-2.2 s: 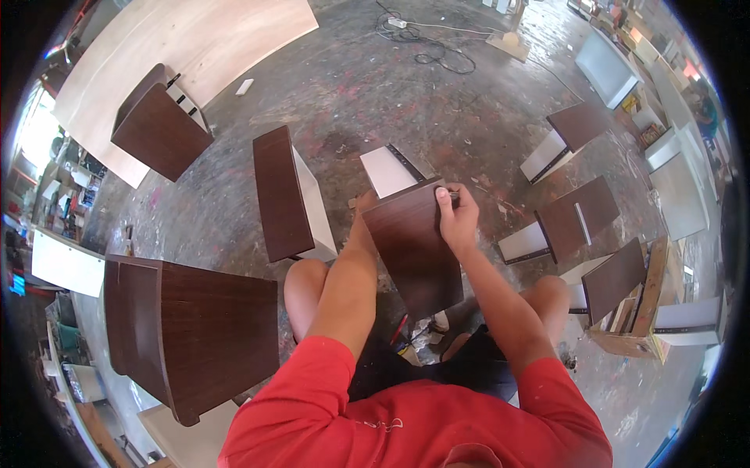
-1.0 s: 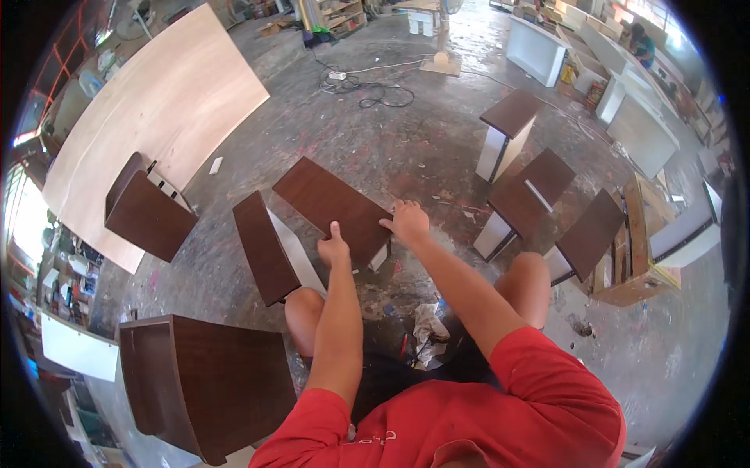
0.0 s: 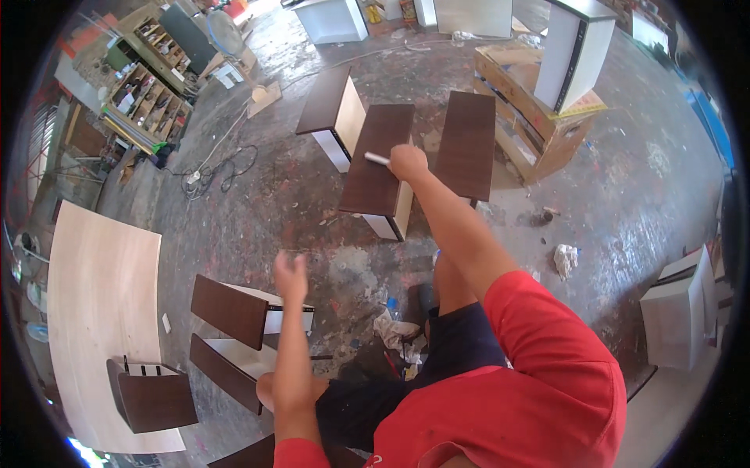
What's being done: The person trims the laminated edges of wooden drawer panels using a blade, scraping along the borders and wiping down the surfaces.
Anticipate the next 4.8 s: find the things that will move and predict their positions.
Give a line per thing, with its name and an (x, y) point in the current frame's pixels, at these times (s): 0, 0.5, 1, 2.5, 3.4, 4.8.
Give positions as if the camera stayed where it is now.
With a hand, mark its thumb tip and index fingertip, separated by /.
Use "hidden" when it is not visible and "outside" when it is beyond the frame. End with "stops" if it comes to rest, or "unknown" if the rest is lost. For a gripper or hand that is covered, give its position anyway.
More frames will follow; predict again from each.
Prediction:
white drawer with dark brown front: (379, 161) (378, 168) (346, 255) hidden (340, 285) (342, 294)
slim silver bar: (382, 160) (463, 147) (448, 145) (465, 155) stops
small metal blade: hidden hidden hidden (371, 212) (373, 251) (370, 355)
left hand: (302, 256)/(285, 252) (360, 198)/(358, 202) (334, 299)/(335, 300) unknown
right hand: (398, 162)/(401, 161) (462, 151)/(470, 150) (439, 150)/(448, 150) (369, 214)/(370, 212) (368, 254)/(369, 250) (370, 360)/(371, 355)

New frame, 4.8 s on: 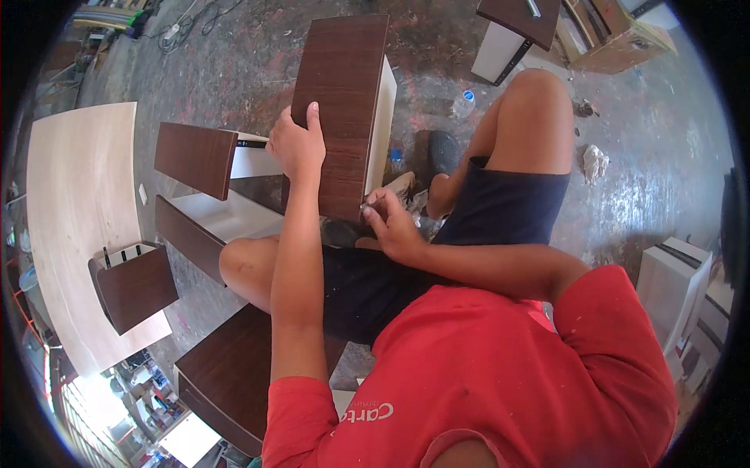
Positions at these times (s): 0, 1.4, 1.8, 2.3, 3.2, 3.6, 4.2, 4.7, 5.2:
white drawer with dark brown front: (340, 117) (346, 111) (346, 110) (346, 109) (348, 106) (348, 111) (356, 106) (338, 86) (334, 81)
small metal blade: (366, 207) (397, 15) (392, 14) (393, 24) (362, 205) (365, 201) (431, 93) (452, 68) (459, 59)
right hand: (364, 214)/(367, 207) (399, 10)/(395, 5) (402, 13)/(399, 7) (400, 19)/(397, 14) (374, 198)/(371, 189) (375, 205)/(370, 197) (425, 108)/(434, 88) (443, 70)/(456, 69) (460, 61)/(455, 60)

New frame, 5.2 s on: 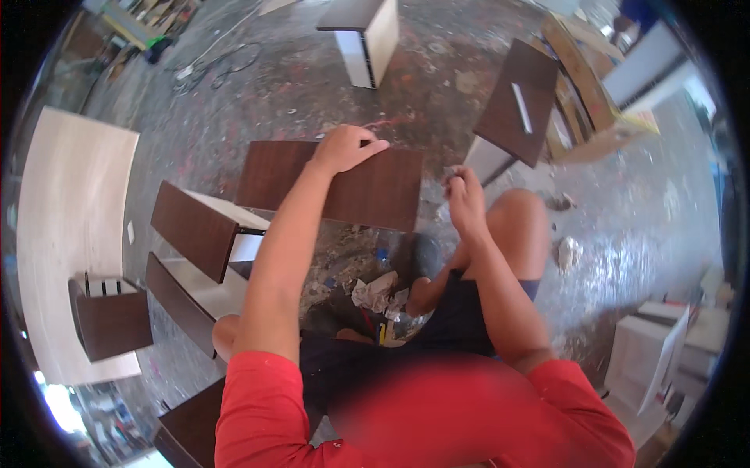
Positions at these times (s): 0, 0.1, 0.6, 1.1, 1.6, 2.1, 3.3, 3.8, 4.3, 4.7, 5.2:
small metal blade: (451, 173) (438, 170) (413, 177) (412, 178) (402, 218) (389, 247) (418, 173) (420, 169) (397, 238) (412, 236) (446, 207)
left hand: (384, 144)/(372, 145) (381, 155)/(369, 156) (367, 147)/(347, 154) (365, 145)/(345, 154) (364, 140)/(345, 151) (364, 138)/(343, 151) (373, 142)/(357, 149) (375, 141)/(359, 153) (374, 140)/(357, 153) (377, 147)/(358, 146) (393, 218)/(388, 174)
right hand: (452, 175)/(447, 173) (443, 174)/(438, 171) (414, 182)/(413, 177) (412, 182)/(414, 176) (400, 225)/(403, 218) (392, 247)/(394, 242) (427, 170)/(429, 164) (429, 171)/(430, 164) (409, 238)/(409, 230) (411, 244)/(424, 230) (446, 211)/(442, 203)

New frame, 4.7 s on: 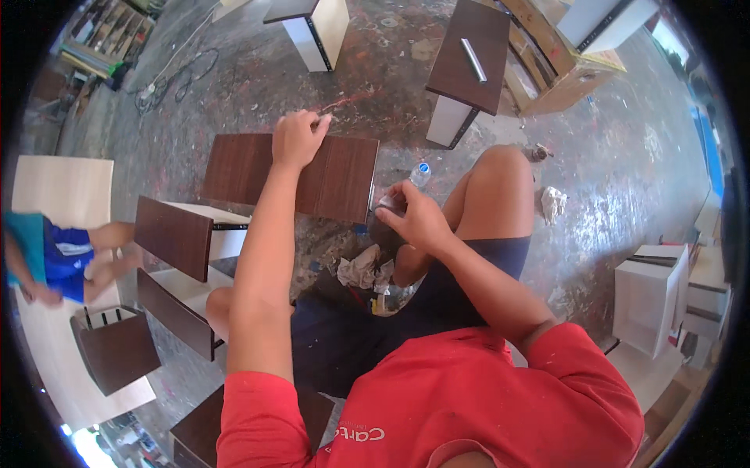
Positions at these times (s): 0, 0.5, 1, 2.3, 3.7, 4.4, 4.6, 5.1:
white drawer with dark brown front: (295, 175) (289, 173) (267, 197) (268, 200) stops
small metal blade: (384, 202) (416, 170) (323, 136) (286, 125) (323, 278) (328, 192) (308, 118) (284, 97)
left hand: (338, 121)/(321, 123) (364, 188)/(352, 145) (289, 283)/(310, 251) (286, 228)/(253, 202) (281, 217)/(249, 195) stops
right hand: (385, 210)/(395, 194) (416, 173)/(411, 166) (328, 141)/(326, 134) (287, 129)/(287, 124) (325, 279)/(323, 272) (330, 191)/(329, 185) (307, 115)/(309, 110) (284, 94)/(284, 89)

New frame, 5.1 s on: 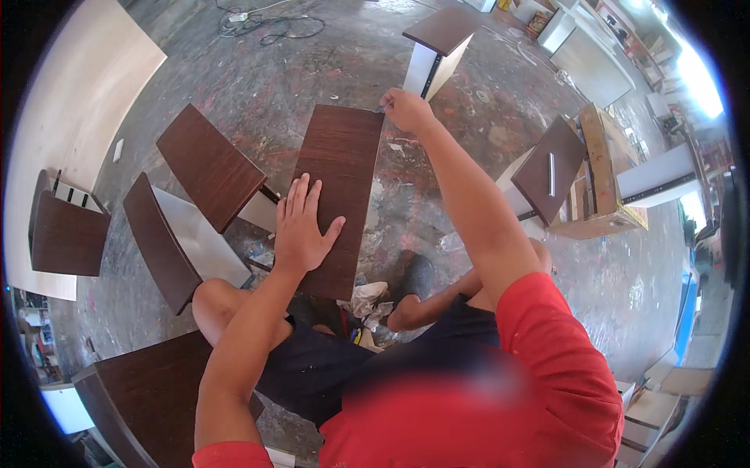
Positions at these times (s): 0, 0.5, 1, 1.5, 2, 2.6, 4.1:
white drawer with dark brown front: (335, 197) (333, 198) (335, 196) (328, 194) (370, 189) (355, 178) (358, 173)
small metal blade: (382, 109) (375, 144) (387, 205) (400, 275) (449, 230) (417, 244) (411, 220)
left hand: (339, 217)/(316, 181) (338, 216)/(316, 180) (333, 209)/(313, 178) (310, 150)/(286, 158) (379, 137)/(359, 153) (405, 148)/(380, 146) (422, 170)/(402, 167)
right hand: (386, 107)/(386, 102) (384, 143)/(383, 137) (362, 269)/(361, 266) (393, 286)/(405, 266) (446, 232)/(448, 231) (413, 242)/(426, 236) (409, 222)/(414, 220)

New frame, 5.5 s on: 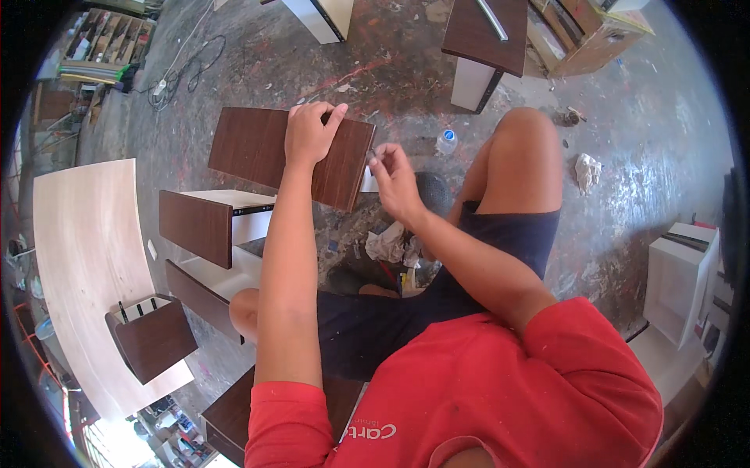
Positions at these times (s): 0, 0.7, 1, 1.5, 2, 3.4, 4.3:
small metal blade: (373, 157) (361, 201) (378, 120) (377, 125) (357, 197) hidden hidden
left hand: (346, 106)/(333, 114) (347, 105)/(334, 113) (346, 105)/(336, 111) (346, 101)/(336, 109) (347, 100)/(337, 108) (311, 116)/(280, 106) (329, 167)/(295, 145)
right hand: (372, 160)/(376, 153) (365, 204)/(367, 198) (390, 118)/(390, 109) (386, 126)/(387, 117) (367, 196)/(368, 186) (378, 209)/(395, 203) (380, 218)/(396, 208)

